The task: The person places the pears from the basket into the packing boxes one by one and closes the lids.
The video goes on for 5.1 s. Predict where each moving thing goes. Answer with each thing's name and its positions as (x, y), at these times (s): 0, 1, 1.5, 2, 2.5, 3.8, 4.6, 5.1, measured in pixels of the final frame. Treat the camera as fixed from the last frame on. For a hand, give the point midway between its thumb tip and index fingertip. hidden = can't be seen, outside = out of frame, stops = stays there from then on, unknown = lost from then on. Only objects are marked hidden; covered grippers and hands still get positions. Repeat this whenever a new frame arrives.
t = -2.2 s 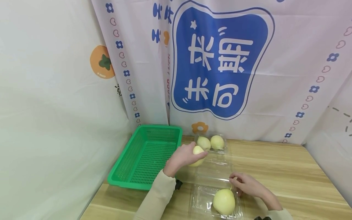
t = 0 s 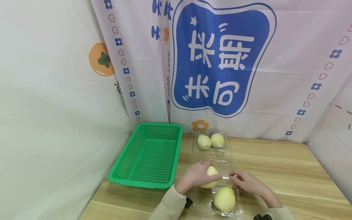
pale yellow pear: (210, 177) (211, 183) (212, 184) (212, 185) (211, 186) (213, 191) (207, 190) (207, 190)
left hand: (212, 173) (213, 180) (213, 180) (212, 182) (211, 183) (210, 184) (207, 174) (202, 167)

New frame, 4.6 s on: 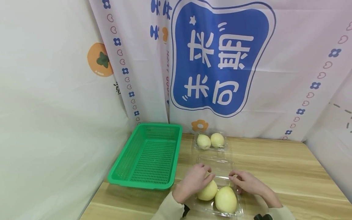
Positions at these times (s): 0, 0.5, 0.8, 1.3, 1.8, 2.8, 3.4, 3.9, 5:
left hand: (207, 174) (202, 167) (199, 164) (196, 164) (194, 166) (193, 171) (193, 171) (193, 171) (194, 169)

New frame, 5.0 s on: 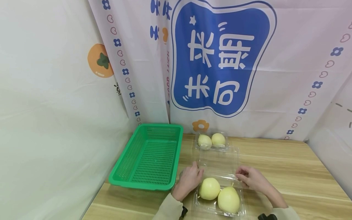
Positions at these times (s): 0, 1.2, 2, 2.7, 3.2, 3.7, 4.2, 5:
right hand: (231, 177) (236, 173) (234, 171) (234, 171) (235, 166) (234, 168) (233, 170) (232, 173)

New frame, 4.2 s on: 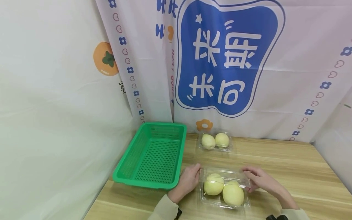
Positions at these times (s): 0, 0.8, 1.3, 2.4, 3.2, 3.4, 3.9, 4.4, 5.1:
pale yellow pear: (214, 184) (214, 184) (214, 184) (215, 179) (215, 179) (215, 179) (214, 175) (213, 173) (213, 173)
clear plastic clamshell box: (224, 188) (225, 189) (225, 188) (225, 183) (224, 183) (225, 183) (224, 181) (223, 177) (223, 178)

